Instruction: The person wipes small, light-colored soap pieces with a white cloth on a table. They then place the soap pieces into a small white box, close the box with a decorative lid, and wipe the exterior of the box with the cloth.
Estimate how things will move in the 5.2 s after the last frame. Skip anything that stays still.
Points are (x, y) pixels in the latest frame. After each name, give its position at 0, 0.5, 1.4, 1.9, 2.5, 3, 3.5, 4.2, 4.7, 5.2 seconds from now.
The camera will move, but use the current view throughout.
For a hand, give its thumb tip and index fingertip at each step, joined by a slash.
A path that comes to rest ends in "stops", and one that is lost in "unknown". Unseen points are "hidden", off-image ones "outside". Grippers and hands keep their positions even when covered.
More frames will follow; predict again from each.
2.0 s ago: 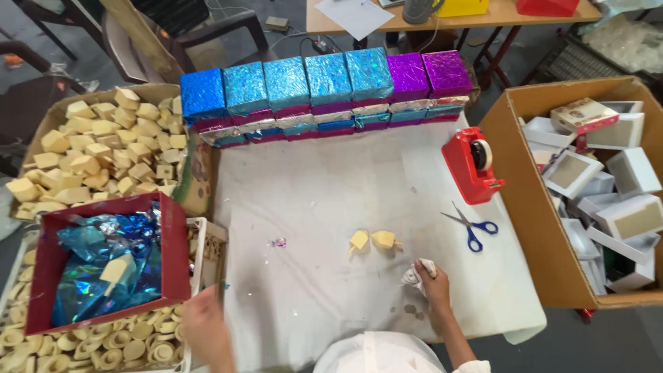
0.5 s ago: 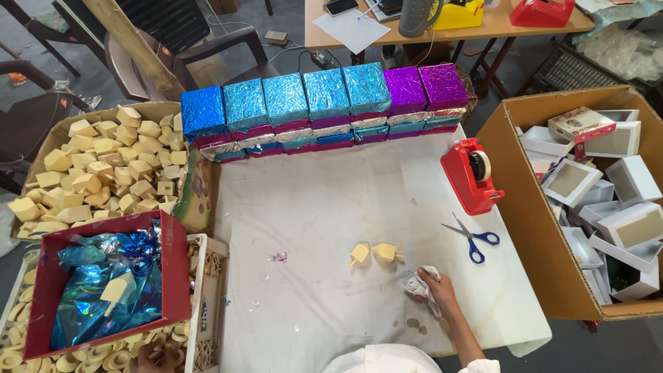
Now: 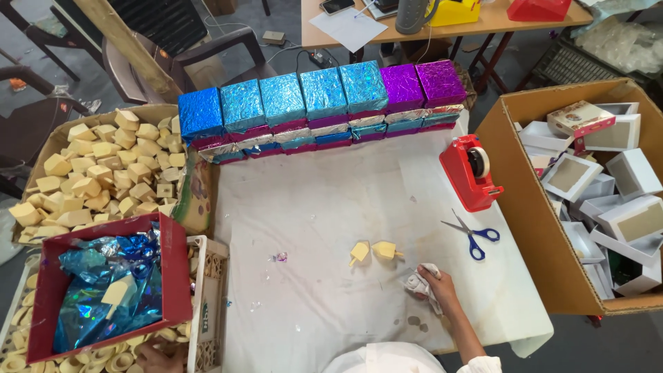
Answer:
white cloth: (422, 284) (422, 283) (420, 285) (421, 287) (410, 277) (367, 306) (375, 308) (397, 249) (392, 240) (391, 269)
round cream soap piece: hidden hidden hidden hidden (253, 324) (347, 281) (367, 254) (397, 216) (391, 203) (386, 233)
right hand: (420, 267)/(416, 272) (420, 267)/(415, 270) (419, 269)/(415, 272) (419, 270)/(414, 274) (408, 266)/(408, 267) (371, 273)/(353, 264) (376, 275)/(364, 269) (406, 213)/(393, 212) (403, 199)/(393, 195) (399, 229)/(390, 227)

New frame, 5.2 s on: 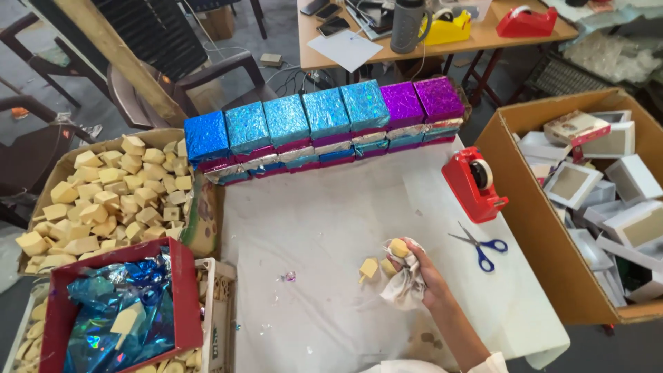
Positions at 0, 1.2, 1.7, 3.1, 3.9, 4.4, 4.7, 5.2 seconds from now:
white cloth: (404, 284) (404, 275) (411, 267) (404, 282) (398, 278) (396, 297) (400, 290) (395, 296)
round cream soap piece: (399, 248) (387, 260) (371, 274) (366, 298) hidden hidden hidden hidden
round cream soap piece: hidden (363, 266) (377, 263) (386, 278) hidden hidden hidden hidden
left hand: (152, 359)/(147, 356) (352, 262)/(359, 255) (361, 262)/(370, 255) (387, 287)/(383, 268) (395, 292)/(384, 275) (389, 289)/(382, 270) (392, 293)/(382, 277) (386, 292)/(379, 273)
right hand: (412, 244)/(402, 241) (393, 264)/(396, 253) (395, 264)/(400, 259) (393, 277)/(390, 276) (389, 274)/(390, 273) (389, 271)/(383, 274) (391, 276)/(390, 275) (386, 272)/(380, 272)

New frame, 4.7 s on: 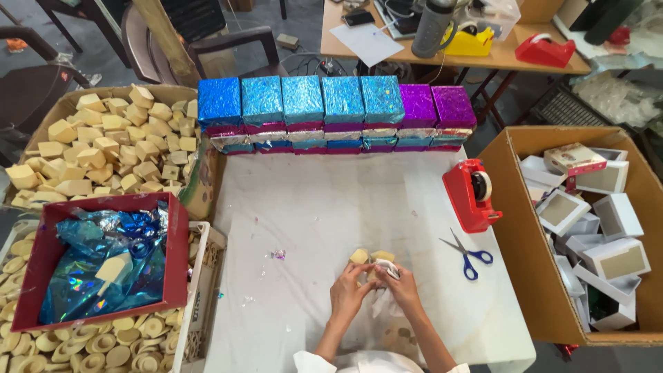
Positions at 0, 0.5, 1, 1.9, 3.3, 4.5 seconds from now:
round cream soap piece: hidden hidden (378, 263) (367, 274) hidden (373, 267)
right hand: (378, 267)/(377, 267) (374, 263)/(368, 263) (389, 256)/(381, 256) (376, 265)/(366, 267) (375, 271)/(381, 267) (408, 259)/(395, 259)

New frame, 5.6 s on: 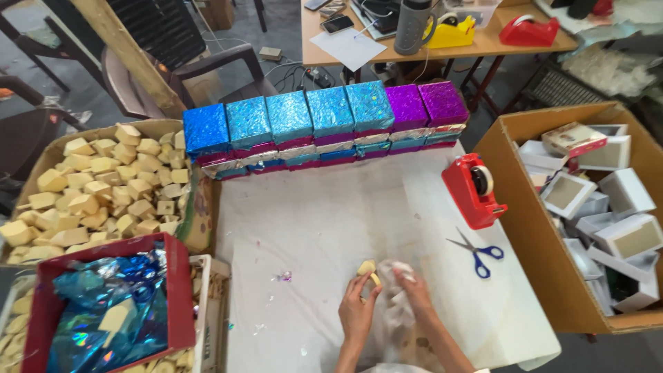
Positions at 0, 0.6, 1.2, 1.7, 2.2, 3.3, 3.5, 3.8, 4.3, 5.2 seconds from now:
white cloth: (396, 295) (403, 313) (418, 313) (420, 307) (382, 271) (388, 265) (382, 271) (391, 267) (398, 292) (400, 289)
round cream soap piece: (375, 279) (387, 287) (381, 296) (387, 293) hidden (381, 274) (382, 273) (384, 273) (387, 272) (390, 275)
left hand: (380, 288)/(371, 271) (388, 298)/(380, 280) (387, 305)/(376, 289) (390, 298)/(381, 283) (379, 290)/(373, 274) (387, 283)/(373, 272) (384, 280)/(370, 270) (390, 280)/(377, 269) (396, 279)/(375, 261) (395, 280)/(386, 264)
right hand: (398, 271)/(396, 271) (394, 284)/(392, 282) (410, 290)/(406, 280) (417, 278)/(413, 275) (377, 272)/(372, 270) (384, 263)/(387, 251) (377, 270)/(375, 265) (381, 268)/(384, 267) (392, 264)/(385, 272) (389, 265)/(384, 263)

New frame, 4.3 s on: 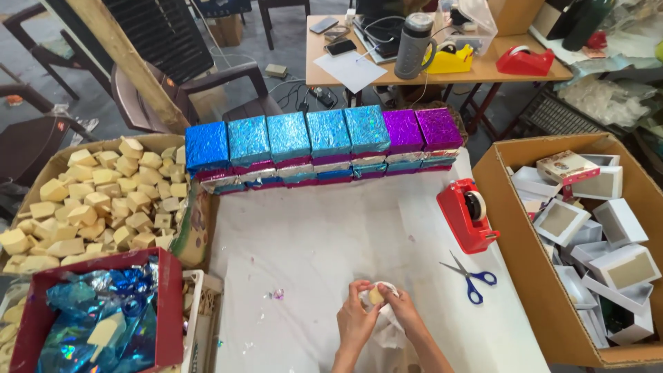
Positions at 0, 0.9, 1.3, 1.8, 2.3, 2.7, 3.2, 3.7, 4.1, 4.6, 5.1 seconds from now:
white cloth: (387, 316) (388, 313) (395, 291) (385, 313) (387, 315) (385, 319) (381, 318) (384, 326) (376, 302) (382, 322) (389, 315)
left hand: (384, 303)/(364, 284) (384, 304)/(375, 288) (386, 307)/(377, 289) (379, 307)/(375, 284) (379, 300)/(369, 281) (377, 301)/(367, 284) (379, 303)/(373, 283) (379, 309)/(365, 286) (374, 312)/(361, 297) (376, 310)/(370, 288) (380, 307)/(372, 287)
right hand: (382, 287)/(375, 295) (378, 288)/(374, 286) (379, 289)/(390, 291) (381, 284)/(373, 287) (399, 280)/(384, 283) (380, 288)/(373, 292) (377, 290)/(370, 294) (382, 289)/(376, 293) (368, 299)/(366, 294) (372, 299)/(368, 298) (380, 292)/(378, 294)

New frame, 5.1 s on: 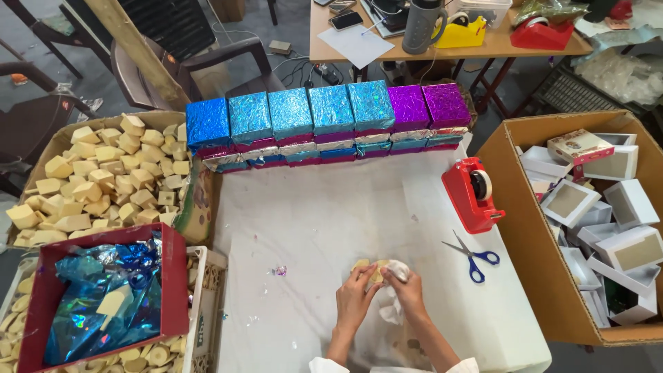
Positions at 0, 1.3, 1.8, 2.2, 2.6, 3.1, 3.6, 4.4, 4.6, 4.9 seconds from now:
white cloth: (393, 292) (390, 297) (383, 309) (400, 287) (401, 287) (382, 290) (374, 293) (390, 292) (381, 304) (389, 287)
round cream soap piece: hidden hidden hidden hidden hidden (349, 305) (358, 296) (377, 278) (372, 276) (376, 280)
round cream soap piece: (377, 276) (373, 280) (359, 273) (346, 266) (330, 268) stops
left hand: (383, 284)/(376, 265) (384, 288)/(373, 267) (380, 291)/(374, 274) (358, 274)/(346, 258) (333, 270)/(319, 255) (343, 291)/(340, 282) (358, 275)/(349, 263) (380, 291)/(373, 269) (375, 288)/(368, 265) (383, 293)/(372, 267)
right hand: (384, 270)/(382, 272) (380, 275)/(381, 273) (378, 278)/(374, 276) (393, 266)/(393, 264) (392, 269)/(394, 265) (393, 266)/(380, 265) (365, 280)/(363, 277) (392, 269)/(386, 265) (384, 270)/(372, 273) (385, 270)/(379, 270)

